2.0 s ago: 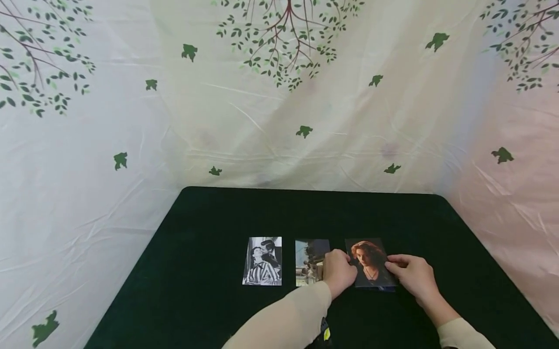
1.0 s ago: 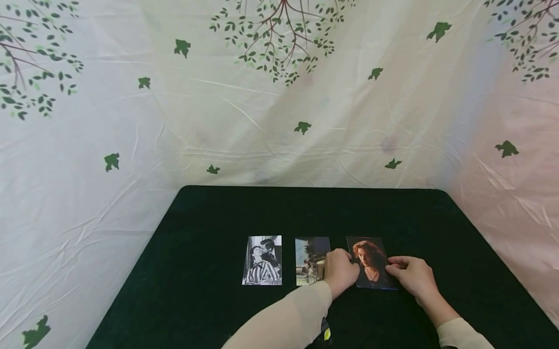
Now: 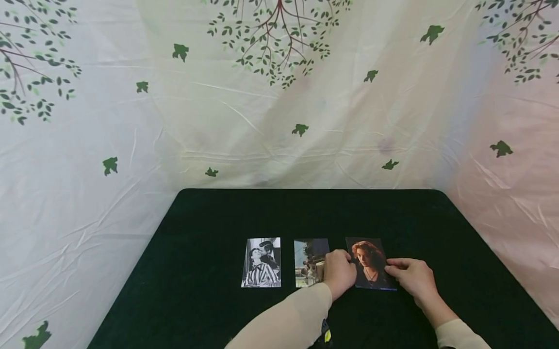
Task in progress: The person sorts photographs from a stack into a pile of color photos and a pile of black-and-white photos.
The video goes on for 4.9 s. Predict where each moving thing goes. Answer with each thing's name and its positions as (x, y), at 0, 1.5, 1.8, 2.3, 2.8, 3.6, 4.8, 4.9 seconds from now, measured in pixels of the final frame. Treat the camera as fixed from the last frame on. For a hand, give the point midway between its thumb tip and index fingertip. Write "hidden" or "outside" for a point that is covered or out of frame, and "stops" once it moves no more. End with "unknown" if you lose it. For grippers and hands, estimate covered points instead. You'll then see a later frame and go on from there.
left hand: (353, 261) (297, 251) (294, 250) (297, 254) (300, 257) stops
right hand: (387, 264) (368, 255) (340, 261) (326, 264) (327, 265) (327, 265) (329, 262) (329, 261)

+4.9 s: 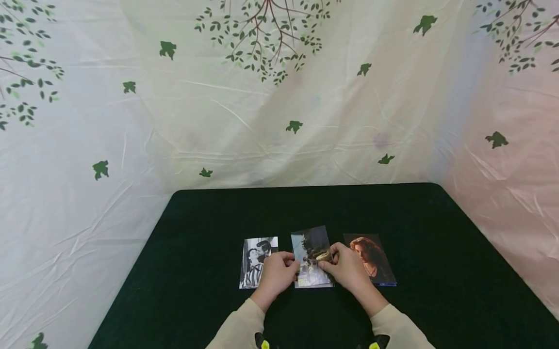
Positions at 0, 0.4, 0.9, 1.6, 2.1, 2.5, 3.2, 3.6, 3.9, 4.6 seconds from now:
color photo of an outdoor scene: (311, 253) (312, 254) (311, 252) (315, 248) (338, 251) (355, 252) (369, 253) (370, 257) stops
left hand: (298, 259) (297, 255) (294, 252) (297, 248) (317, 250) (335, 250) (350, 250) (350, 253) stops
right hand: (326, 258) (329, 249) (331, 246) (334, 241) (356, 243) (374, 244) (388, 245) (385, 250) (383, 253) (383, 256)

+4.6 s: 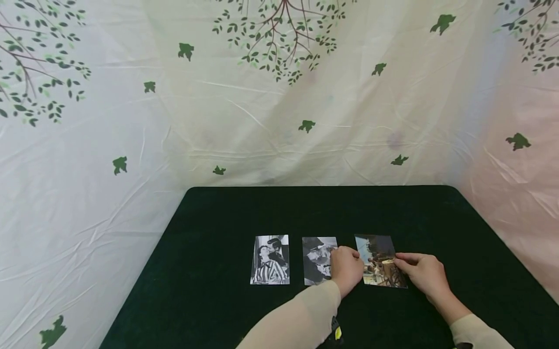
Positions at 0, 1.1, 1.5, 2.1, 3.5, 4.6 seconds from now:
left hand: (361, 256) (361, 256) (337, 246) (306, 248) (308, 253) (302, 247)
right hand: (395, 257) (397, 258) (399, 249) (341, 253) (336, 256) (338, 251)

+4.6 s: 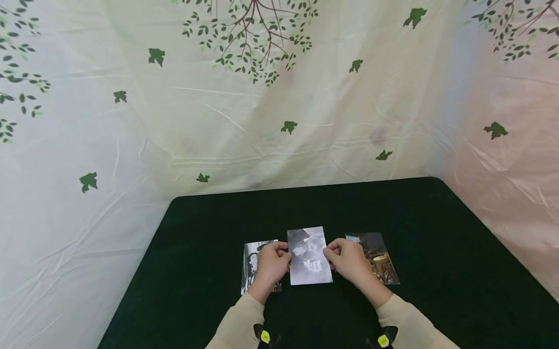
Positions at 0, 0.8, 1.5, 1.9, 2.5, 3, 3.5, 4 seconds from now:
black-and-white photo of two faces: (308, 255) (308, 258) (287, 258) (272, 254) (262, 258) stops
left hand: (290, 250) (290, 252) (269, 252) (256, 249) (246, 254) stops
right hand: (327, 252) (327, 254) (305, 254) (289, 251) (277, 253) (278, 258) stops

